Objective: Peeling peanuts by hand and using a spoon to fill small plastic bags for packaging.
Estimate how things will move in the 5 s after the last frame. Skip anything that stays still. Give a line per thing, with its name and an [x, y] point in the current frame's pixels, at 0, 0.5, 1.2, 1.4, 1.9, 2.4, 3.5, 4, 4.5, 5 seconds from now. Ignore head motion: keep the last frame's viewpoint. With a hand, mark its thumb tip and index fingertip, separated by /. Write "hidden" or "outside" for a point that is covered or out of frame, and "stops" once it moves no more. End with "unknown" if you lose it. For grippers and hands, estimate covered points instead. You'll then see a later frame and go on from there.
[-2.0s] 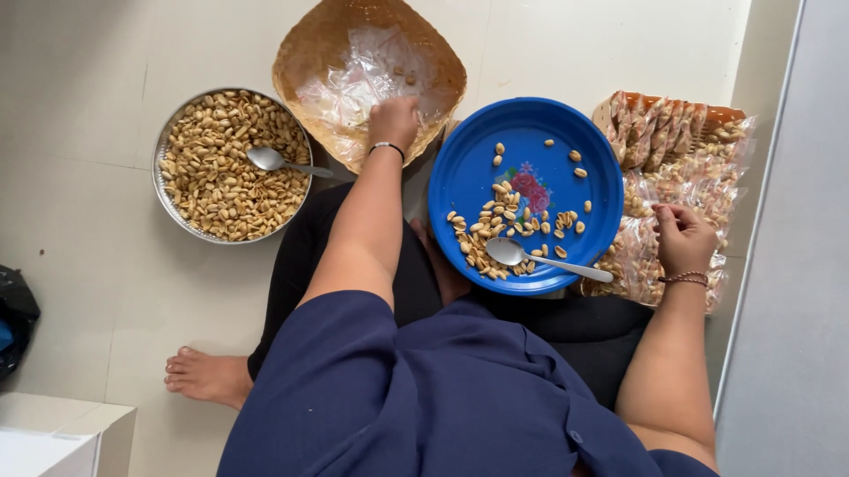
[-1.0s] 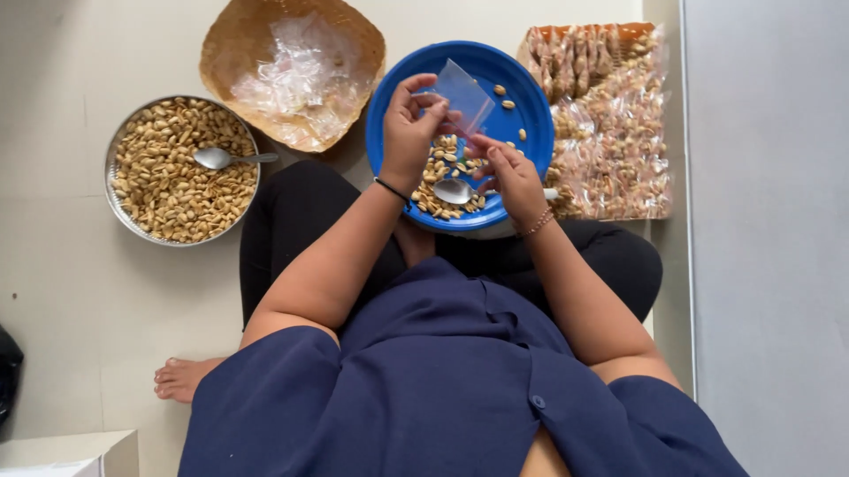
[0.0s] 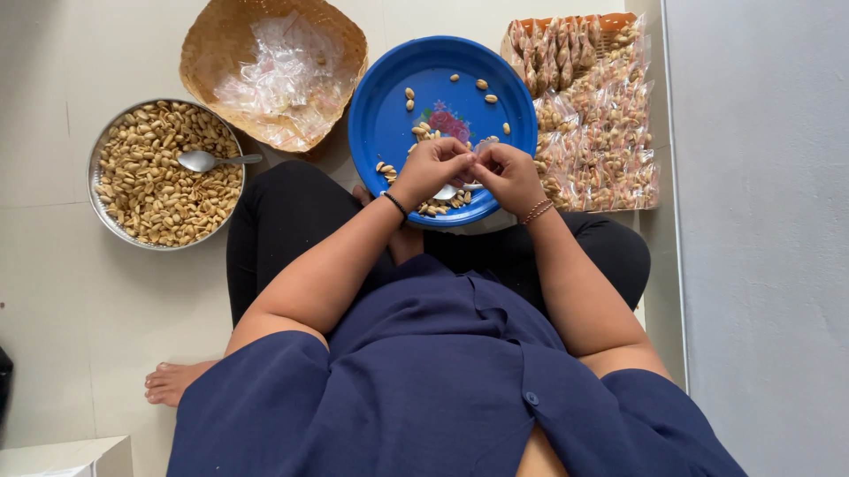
metal spoon: [464, 188] [464, 188] hidden hidden hidden [474, 187] [501, 125] [471, 162] [537, 151] [488, 187]
small clear plastic bag: [474, 162] [469, 160] [467, 174] [468, 172] [463, 170] [420, 137] [393, 112] [391, 115] [398, 121] [415, 137]
left hand: [471, 156]/[472, 158] [460, 161]/[455, 170] [472, 176]/[482, 140] [472, 167]/[476, 147] [473, 170]/[471, 154] [445, 130]/[429, 129] [412, 104]/[403, 106] [410, 109]/[400, 109] [417, 116]/[409, 113] [439, 124]/[429, 129]
right hand: [472, 168]/[479, 173] [476, 161]/[480, 163] [472, 170]/[464, 173] [468, 169]/[463, 174] [468, 166]/[465, 166] [518, 180]/[522, 171] [544, 150]/[534, 136] [520, 172]/[511, 165] [578, 172]/[570, 160] [524, 197]/[513, 188]

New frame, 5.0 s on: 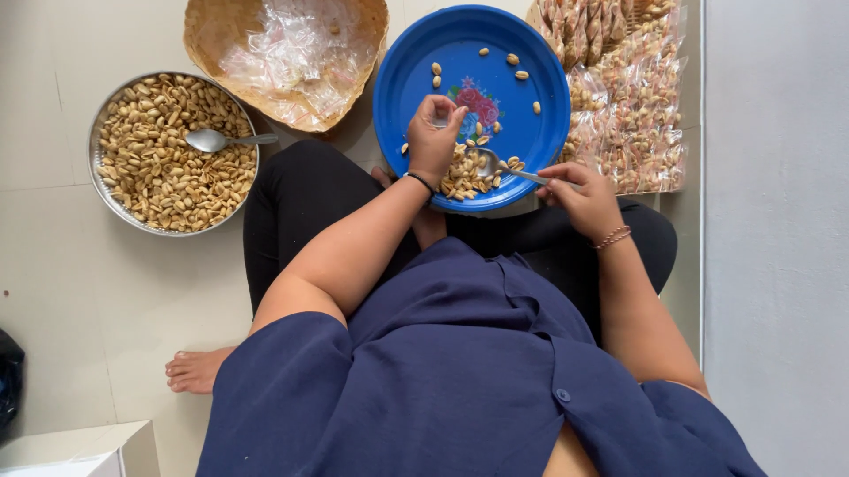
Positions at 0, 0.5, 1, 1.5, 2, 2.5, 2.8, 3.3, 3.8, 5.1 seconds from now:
metal spoon: [520, 174] [528, 167] [572, 134] [539, 128] [530, 132] [523, 137] [580, 134] [513, 168] [558, 139] [518, 136]
small clear plastic bag: [440, 121] [452, 124] [466, 130] [468, 136] [473, 136] [468, 137] [450, 121] [455, 128] [453, 125] [464, 131]
left hand: [466, 107]/[455, 112] [482, 116]/[465, 117] [479, 130]/[464, 126] [484, 143]/[471, 128] [482, 148]/[475, 128] [476, 140]/[475, 127] [473, 122]/[453, 120] [481, 129]/[463, 128] [475, 121]/[455, 120] [481, 131]/[470, 125]
right hand: [552, 184]/[541, 174] [576, 149]/[548, 158] [660, 110]/[610, 126] [581, 101]/[555, 119] [558, 113]/[550, 132] [554, 127]/[544, 136] [618, 96]/[597, 126] [544, 141]/[529, 156] [624, 113]/[588, 128] [546, 129]/[538, 138]

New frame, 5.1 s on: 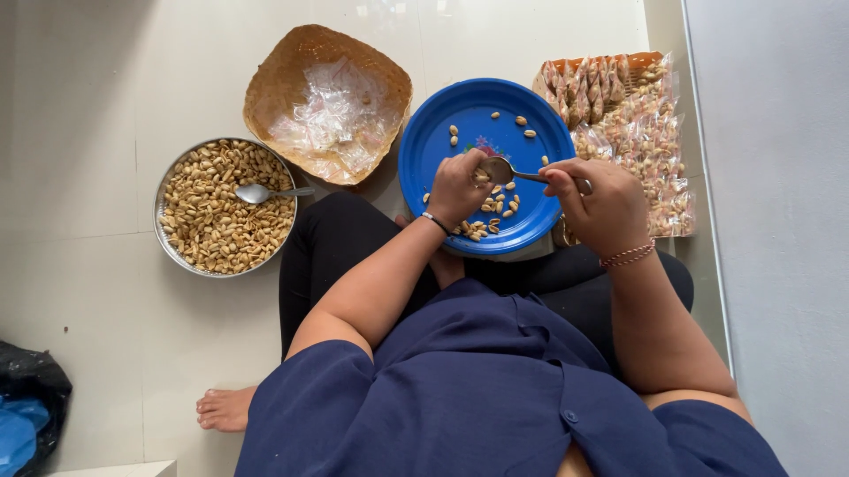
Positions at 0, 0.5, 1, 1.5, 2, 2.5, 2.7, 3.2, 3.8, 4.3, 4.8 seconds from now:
metal spoon: [528, 176] [529, 176] [570, 169] [530, 197] [576, 167] [541, 169] [539, 170] [556, 168] [543, 199] [577, 195] [577, 195]
small clear plastic bag: [480, 175] [479, 175] [464, 165] [461, 161] [466, 164] [480, 172] [480, 176] [482, 171] [473, 152] [496, 172] [502, 189]
left hand: [496, 175]/[486, 169] [495, 175]/[487, 168] [487, 163]/[469, 160] [486, 160]/[464, 156] [486, 166]/[470, 157] [489, 177]/[480, 162] [489, 178]/[483, 163] [491, 177]/[479, 164] [486, 162]/[483, 139] [495, 170]/[496, 166] [500, 180]/[500, 175]
right hand: [552, 169]/[547, 178] [550, 175]/[547, 181] [609, 154]/[591, 170] [565, 172]/[547, 187] [638, 146]/[603, 161] [586, 154]/[563, 167] [580, 155]/[560, 168] [618, 150]/[587, 162] [575, 186]/[582, 187] [504, 183]/[506, 166] [516, 174]/[513, 174]

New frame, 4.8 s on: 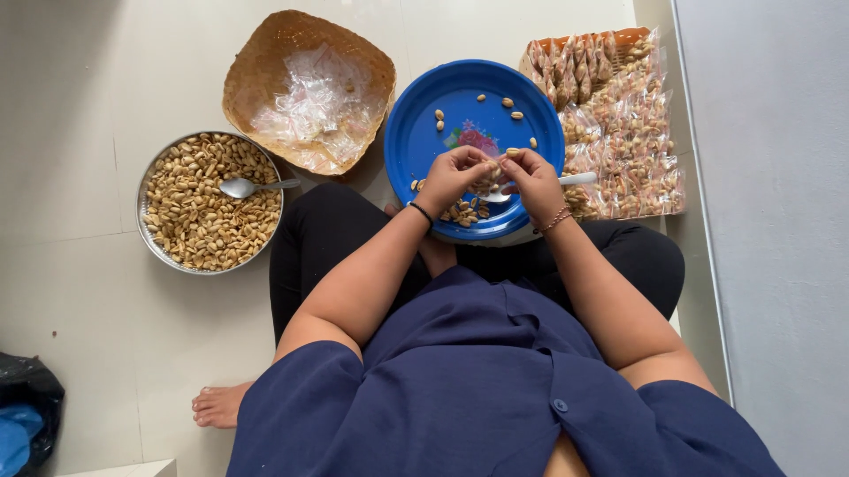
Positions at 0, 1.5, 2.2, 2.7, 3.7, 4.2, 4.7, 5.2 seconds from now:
small clear plastic bag: [491, 175] [489, 176] [500, 166] [515, 160] [500, 176] [500, 180] [518, 167] [503, 156]
left hand: [489, 166]/[489, 161] [487, 162]/[490, 163] [501, 182]/[499, 161] [521, 199]/[510, 141] [501, 170]/[508, 166] [500, 173]/[510, 166] [523, 190]/[513, 152] [508, 164]/[515, 141]
right hand: [504, 160]/[502, 159] [502, 170]/[504, 170] [504, 169]/[512, 160] [504, 173]/[524, 162] [486, 186]/[493, 187] [487, 189]/[490, 191] [509, 169]/[503, 172] [495, 182]/[501, 156]

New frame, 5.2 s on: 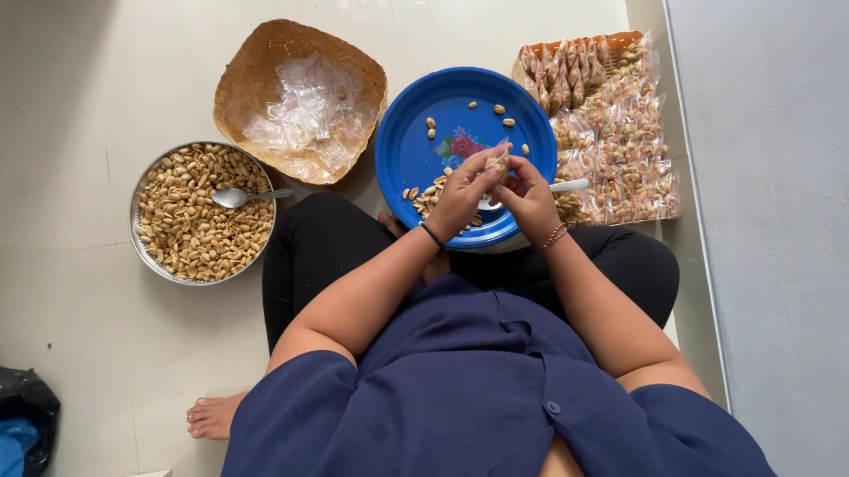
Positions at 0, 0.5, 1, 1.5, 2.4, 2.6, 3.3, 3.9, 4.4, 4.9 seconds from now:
small clear plastic bag: [497, 162] [500, 176] [502, 173] [496, 175] [496, 164] [504, 171] [508, 168] [617, 74] [608, 83] hidden
left hand: [502, 169]/[509, 147] [499, 168]/[512, 160] [499, 167]/[512, 156] [490, 166]/[505, 157] [502, 173]/[505, 130] [497, 175]/[516, 139] [511, 183]/[510, 168] [435, 111]/[436, 102] [448, 119]/[450, 108] [301, 127]/[280, 95]
right hand: [491, 187]/[496, 161] [483, 192]/[491, 187] [497, 188]/[489, 176] [482, 191]/[486, 196] [492, 192]/[496, 153] [489, 189]/[496, 167] [521, 165]/[526, 153] [622, 75]/[626, 78] [615, 81]/[619, 82] [613, 117]/[610, 111]

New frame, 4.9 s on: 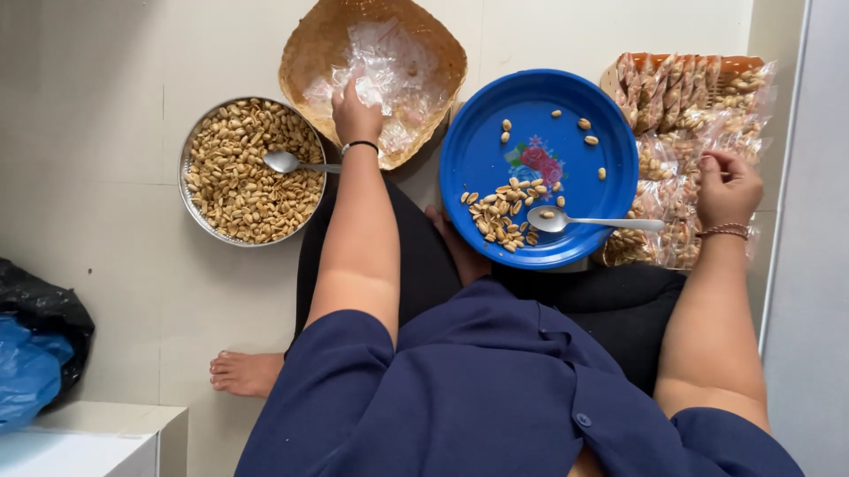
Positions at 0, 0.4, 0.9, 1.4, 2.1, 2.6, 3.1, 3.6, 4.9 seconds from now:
small clear plastic bag: hidden hidden hidden hidden [529, 164] [569, 178] [570, 186] [555, 190] [545, 208]
left hand: [371, 111]/[357, 75] [370, 112]/[374, 123] [387, 151]/[386, 139] [393, 151]/[392, 138] [502, 145]/[502, 131] [522, 145]/[514, 140] [557, 196]/[552, 201] [553, 199]/[551, 204] [543, 212]/[544, 202]
right hand: [708, 161]/[707, 153] [690, 170]/[687, 165] [691, 177]/[686, 172] [685, 180]/[681, 173] [602, 190]/[589, 177] [579, 193]/[578, 196] [557, 203]/[557, 208] [567, 200]/[559, 201] [544, 214]/[544, 214]

